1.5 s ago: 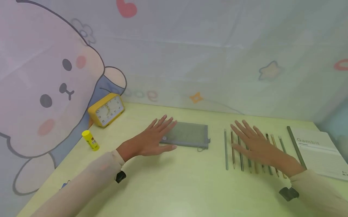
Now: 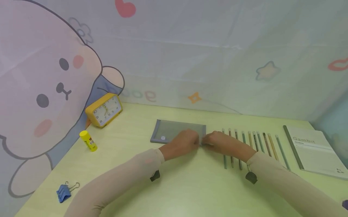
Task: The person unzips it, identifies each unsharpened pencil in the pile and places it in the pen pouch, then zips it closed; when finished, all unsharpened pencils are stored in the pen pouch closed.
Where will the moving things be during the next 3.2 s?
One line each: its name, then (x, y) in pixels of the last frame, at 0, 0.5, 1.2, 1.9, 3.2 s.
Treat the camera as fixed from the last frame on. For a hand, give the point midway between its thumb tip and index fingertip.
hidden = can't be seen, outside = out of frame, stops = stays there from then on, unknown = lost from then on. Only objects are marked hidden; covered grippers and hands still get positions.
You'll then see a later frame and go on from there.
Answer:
gray mesh zipper pen pouch: (178, 132) (177, 129) (183, 129) (188, 125) (187, 129)
left hand: (192, 143) (194, 135) (177, 129) (152, 120) (176, 129)
right hand: (201, 144) (203, 137) (205, 133) (213, 132) (209, 129)

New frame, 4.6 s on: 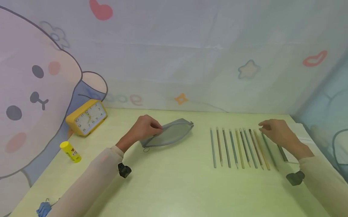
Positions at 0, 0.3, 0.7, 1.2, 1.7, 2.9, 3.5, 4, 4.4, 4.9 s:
orange unsharpened pencil: (262, 149) (262, 149) (262, 149) (262, 150) hidden (175, 137) hidden hidden hidden hidden
right hand: (252, 126) (253, 134) (251, 138) (253, 140) unknown

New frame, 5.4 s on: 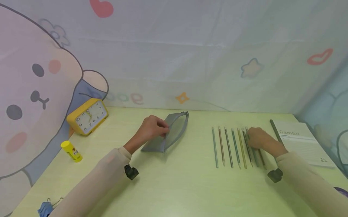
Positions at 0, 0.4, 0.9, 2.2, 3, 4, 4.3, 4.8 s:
gray-green unsharpened pencil: (253, 149) (253, 148) hidden (177, 132) hidden hidden hidden hidden
yellow unsharpened pencil: (242, 148) (242, 148) (242, 148) (242, 148) (242, 148) (242, 148) (243, 149) (239, 133)

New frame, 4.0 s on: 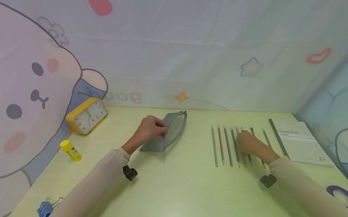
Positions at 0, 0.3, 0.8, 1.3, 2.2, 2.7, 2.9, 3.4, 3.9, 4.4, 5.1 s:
yellow unsharpened pencil: (241, 148) (241, 147) (238, 132) (199, 137) (175, 135) hidden hidden hidden hidden hidden hidden
dark gray unsharpened pencil: (228, 146) (228, 146) (228, 146) (228, 146) (228, 146) (228, 146) (228, 146) (228, 146) (228, 146) (222, 140) (213, 131)
right hand: (235, 144) (234, 143) (229, 129) (197, 127) (174, 127) (190, 121) (204, 118) (220, 129) (224, 142) unknown

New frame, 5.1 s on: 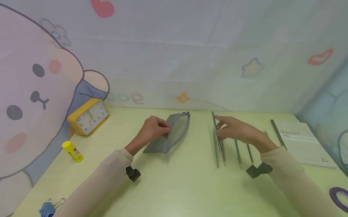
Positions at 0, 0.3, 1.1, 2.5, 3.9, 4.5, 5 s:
dark gray unsharpened pencil: (217, 132) (195, 136) (174, 135) hidden hidden hidden hidden
light teal unsharpened pencil: (216, 148) (216, 148) (216, 148) (214, 145) (180, 128) hidden hidden
right hand: (211, 123) (192, 127) (175, 126) (209, 143) (175, 128) (172, 128) (175, 148)

